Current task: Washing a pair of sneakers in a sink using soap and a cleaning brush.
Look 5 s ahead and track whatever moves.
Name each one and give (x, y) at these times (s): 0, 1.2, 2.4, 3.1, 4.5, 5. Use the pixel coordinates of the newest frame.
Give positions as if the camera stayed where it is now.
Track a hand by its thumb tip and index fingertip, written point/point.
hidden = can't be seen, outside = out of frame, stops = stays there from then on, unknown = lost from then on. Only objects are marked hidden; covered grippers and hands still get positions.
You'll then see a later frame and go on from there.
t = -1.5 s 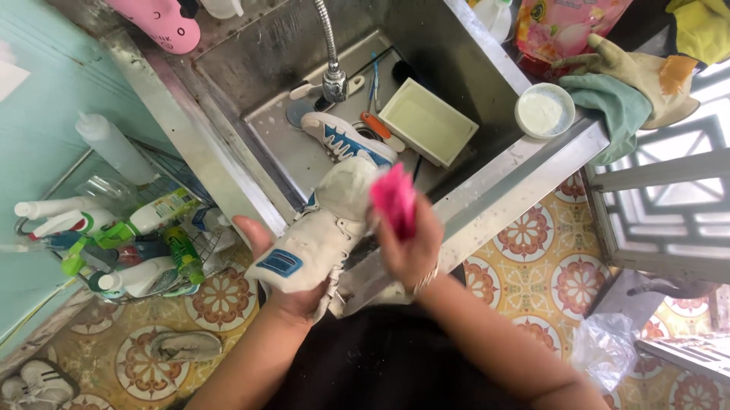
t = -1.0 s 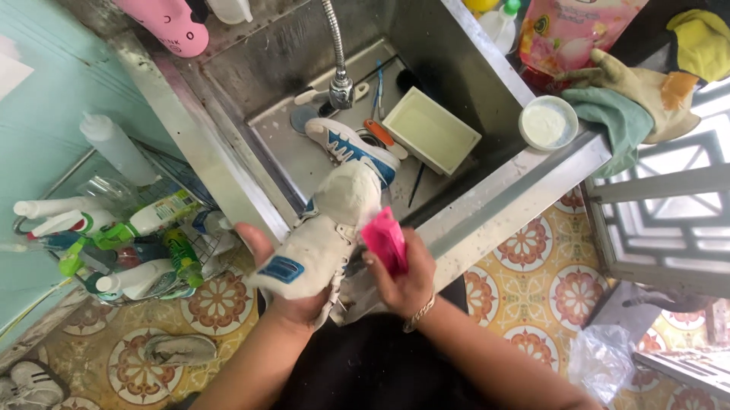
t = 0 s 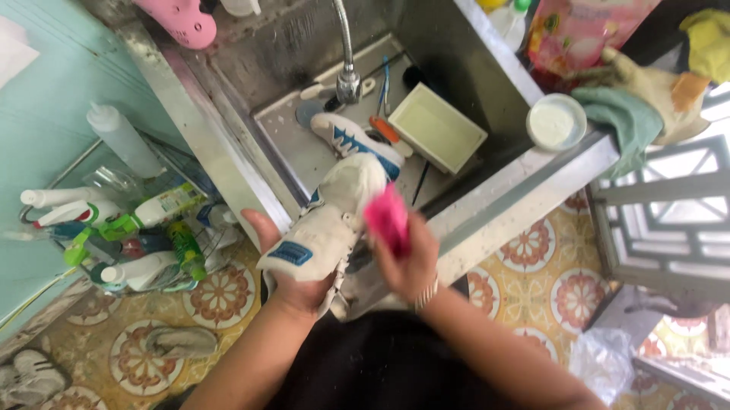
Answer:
white and blue sneaker with loose tongue: (331, 225) hidden (359, 203) (342, 175) (352, 189) (362, 169)
pink scrub brush: (388, 220) (389, 85) stops
right hand: (380, 227)/(394, 210) outside (384, 138)/(355, 152) (367, 114)/(348, 129) (360, 140)/(345, 146) (385, 127)/(362, 140)

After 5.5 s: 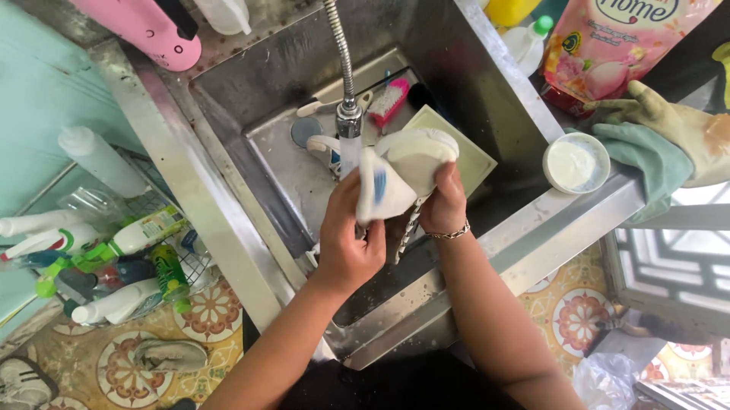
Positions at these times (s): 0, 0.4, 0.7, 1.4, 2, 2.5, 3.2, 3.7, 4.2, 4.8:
white and blue sneaker with loose tongue: (399, 182) (412, 187) (413, 197) (367, 197) (350, 191) (358, 185) (373, 189) (374, 190) (362, 191) (305, 171)
white and blue sneaker: (327, 154) (327, 154) (327, 154) (327, 154) (327, 154) (327, 154) (327, 154) (327, 154) (327, 154) (346, 152)
left hand: (390, 213)/(377, 173) (400, 239)/(398, 217) (425, 269)/(386, 178) (365, 236)/(357, 177) (359, 236)/(333, 167) (366, 237)/(355, 175) (378, 244)/(370, 180) (380, 246)/(375, 182) (350, 255)/(338, 185) (301, 234)/(270, 164)
right hand: (453, 165)/(421, 140) (471, 146)/(416, 138) (478, 152)/(407, 143) (393, 160)/(379, 155) (365, 165)/(358, 144) (363, 170)/(364, 141) (382, 178)/(388, 138) (377, 173)/(389, 128) (405, 142)/(386, 123) (366, 190)/(378, 153)

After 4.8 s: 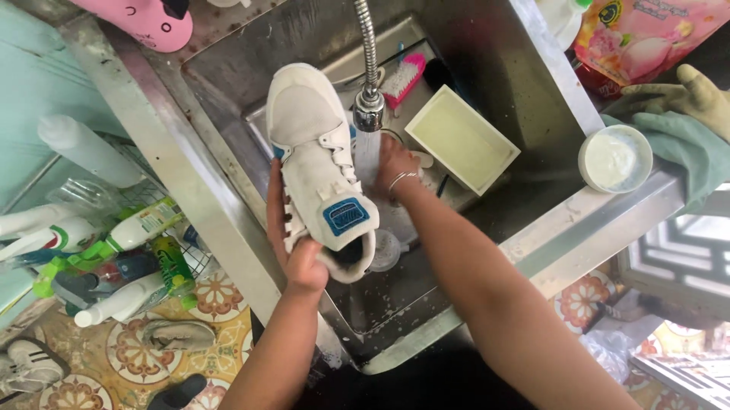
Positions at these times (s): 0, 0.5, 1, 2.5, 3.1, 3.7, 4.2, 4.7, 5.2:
white and blue sneaker with loose tongue: (319, 171) (337, 189) (344, 179) (360, 179) (354, 159) (342, 166) (339, 185) (338, 304) (347, 341)
white and blue sneaker: (356, 139) (474, 159) (461, 156) (479, 132) stops
orange-handled brush with white head: (420, 159) (420, 159) (420, 159) (420, 159) (420, 159) (420, 159) (408, 165) (385, 162) (428, 222)
left hand: (316, 243)/(279, 162) (333, 220)/(305, 170) (336, 217)/(310, 159) (334, 237)/(308, 176) (336, 234)/(307, 163) (326, 240)/(292, 165) (313, 239)/(288, 167) (302, 322)/(314, 273) (279, 367)/(304, 323)
right hand: (376, 180)/(389, 139) (448, 209)/(477, 159) (434, 213)/(462, 153) (401, 55)/(385, 85) outside (359, 0)/outside (363, 187)/(391, 154) (373, 162)/(401, 155) (420, 218)/(409, 201)

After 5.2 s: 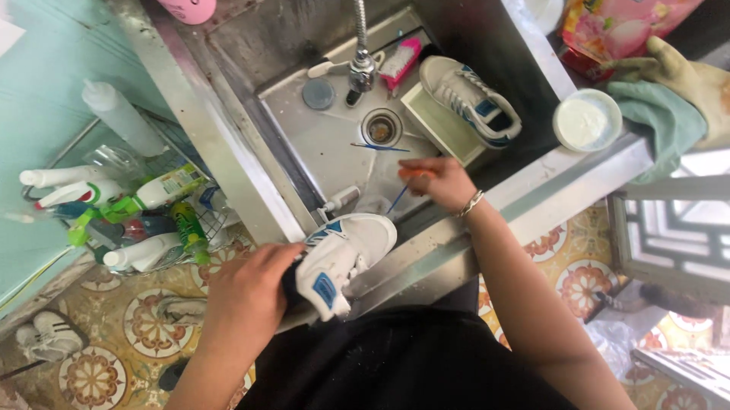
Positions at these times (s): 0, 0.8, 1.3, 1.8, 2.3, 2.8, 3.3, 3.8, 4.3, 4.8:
white and blue sneaker with loose tongue: (336, 264) (342, 261) (320, 259) (342, 265) (355, 239) (360, 232) (358, 242) stops
orange-handled brush with white head: (415, 173) (422, 181) (427, 188) (409, 234) (435, 231) (439, 235) (472, 222) (460, 235) (431, 249) (456, 230)
left hand: (276, 282)/(299, 245) (341, 295)/(317, 279) (310, 261)/(329, 245) (327, 293)/(352, 254) (381, 271)/(392, 230) (393, 275)/(400, 269) (393, 284)/(399, 263) (394, 290)/(398, 261) (398, 290)/(400, 266) (401, 290)/(398, 272)
right hand: (411, 177)/(402, 164) (374, 208)/(378, 200) (434, 189)/(430, 171) (419, 234)/(409, 213) (422, 225)/(427, 207) (424, 227)/(432, 212) (449, 221)/(454, 207) (438, 238)/(439, 226) (430, 237)/(435, 222) (430, 241)/(434, 223)

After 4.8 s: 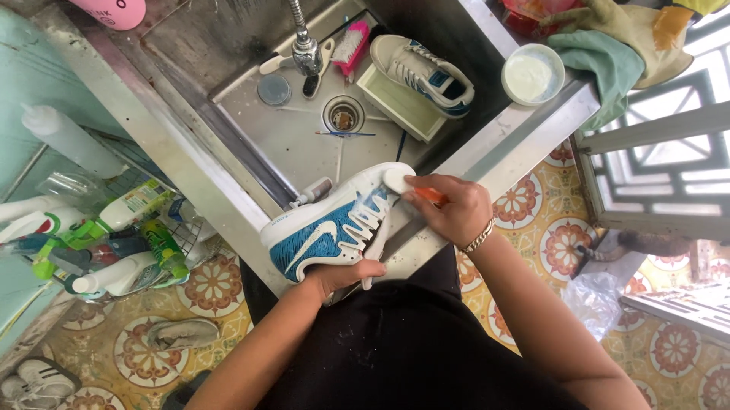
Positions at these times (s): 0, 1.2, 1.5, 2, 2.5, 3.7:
orange-handled brush with white head: (414, 188) (378, 223) (384, 231) (375, 234) (376, 234) (389, 209)
left hand: (383, 267)/(380, 252) (382, 275)/(372, 206) (384, 271)/(372, 204) (376, 269)/(371, 210) (379, 271)/(371, 207) (374, 272)/(369, 246)
right hand: (400, 211)/(401, 193) (375, 246)/(366, 232) (380, 252)/(374, 234) (386, 233)/(383, 219) (374, 250)/(371, 242) (392, 210)/(392, 203)

